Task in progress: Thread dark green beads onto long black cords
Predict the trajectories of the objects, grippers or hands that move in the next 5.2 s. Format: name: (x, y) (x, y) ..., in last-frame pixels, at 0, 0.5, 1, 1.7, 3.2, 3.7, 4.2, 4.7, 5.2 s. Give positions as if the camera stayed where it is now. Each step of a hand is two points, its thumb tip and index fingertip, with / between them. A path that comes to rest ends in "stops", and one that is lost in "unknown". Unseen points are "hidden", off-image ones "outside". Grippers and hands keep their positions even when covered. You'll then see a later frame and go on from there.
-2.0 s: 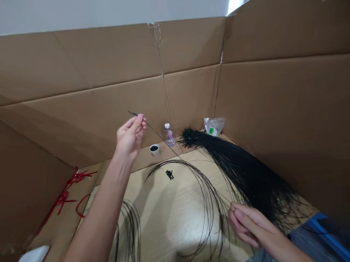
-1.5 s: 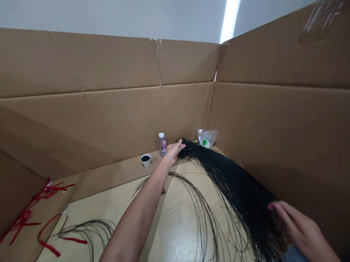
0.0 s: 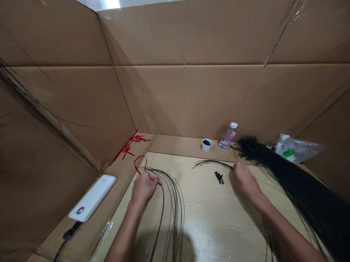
long thin black cord: (163, 210) (162, 206) (161, 201) (195, 198) (214, 230) (221, 229) (222, 231) (223, 231) (228, 238)
long thin black cord: hidden hidden (264, 218) (204, 195) (220, 231) (222, 229) (224, 231) (226, 232) (232, 239)
right hand: (239, 174)/(234, 172) (244, 178)/(240, 177) (251, 167)/(251, 167) (206, 198)/(204, 203) (213, 184)/(212, 188) (211, 184)/(210, 189) (212, 185)/(210, 189) (211, 185)/(210, 190) (212, 184)/(209, 187)

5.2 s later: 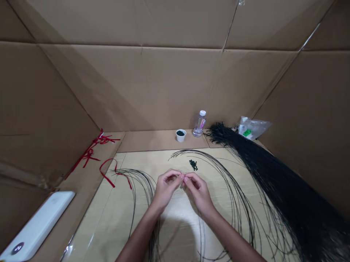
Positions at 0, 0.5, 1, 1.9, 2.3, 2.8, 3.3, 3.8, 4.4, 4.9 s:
long thin black cord: (200, 224) (208, 211) (213, 215) (212, 217) (214, 220) (213, 224) (213, 227) stops
long thin black cord: (203, 224) (209, 211) (217, 216) (217, 217) (218, 220) (215, 224) (216, 228) stops
small dark green bead: hidden hidden hidden (191, 167) (187, 173) (186, 171) (187, 172) stops
left hand: (185, 176)/(183, 177) (181, 164)/(181, 166) (190, 170)/(192, 171) (191, 167)/(192, 167) (189, 173)/(187, 172) (188, 173)/(187, 171) (189, 174)/(188, 171) (188, 174)/(188, 172) (189, 175)/(189, 172) (191, 176)/(188, 173)
right hand: (184, 177)/(183, 180) (202, 166)/(203, 171) (205, 168)/(205, 171) (203, 169)/(203, 172) (199, 174)/(199, 177) (195, 179)/(196, 183) stops

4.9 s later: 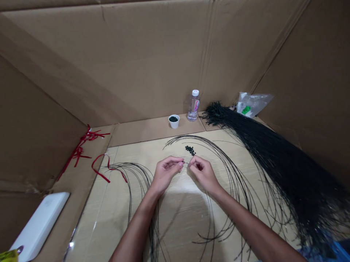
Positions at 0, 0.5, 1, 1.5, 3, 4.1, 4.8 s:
long thin black cord: (209, 213) (209, 214) (209, 214) (210, 215) (211, 218) (202, 214) (203, 210)
long thin black cord: (213, 213) (213, 214) (212, 214) (213, 215) (215, 218) (206, 214) (207, 210)
small dark green bead: (183, 162) (184, 162) (185, 162) (185, 162) (186, 163) (191, 171) (199, 176)
left hand: (185, 164)/(183, 161) (185, 164)/(184, 162) (185, 165)/(184, 162) (186, 165)/(184, 162) (187, 165)/(185, 163) (181, 159)/(180, 161) (185, 156)/(186, 156)

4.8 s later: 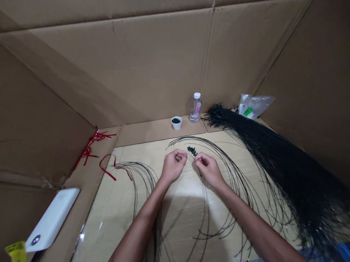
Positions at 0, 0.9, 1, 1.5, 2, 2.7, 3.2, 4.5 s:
left hand: (187, 156)/(188, 156) (186, 160)/(184, 158) (186, 161)/(185, 158) (188, 162)/(187, 159) (188, 162)/(188, 159) stops

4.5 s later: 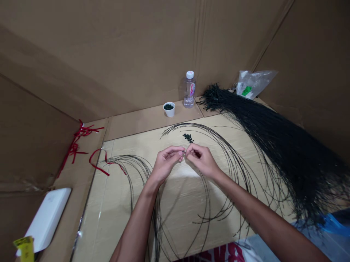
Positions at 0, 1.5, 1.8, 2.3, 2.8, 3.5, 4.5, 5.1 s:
long thin black cord: (206, 200) (204, 201) (204, 201) (201, 199) (198, 201) (200, 197) (202, 196) (203, 197)
long thin black cord: (209, 200) (208, 201) (208, 200) (205, 199) (201, 201) (203, 197) stops
small dark green bead: (184, 151) (184, 152) (184, 153) (183, 152) (188, 161) (196, 162) stops
left hand: (185, 153)/(185, 150) (186, 154)/(185, 152) (187, 156)/(186, 152) (184, 153)/(183, 153) (179, 151)/(179, 150) (181, 148)/(183, 147) stops
right hand: (187, 155)/(189, 159) (187, 156)/(189, 160) (186, 155)/(188, 159) (183, 154)/(185, 156) (189, 163)/(189, 165) (190, 151)/(190, 154) (190, 151)/(190, 154) (187, 153)/(189, 156)

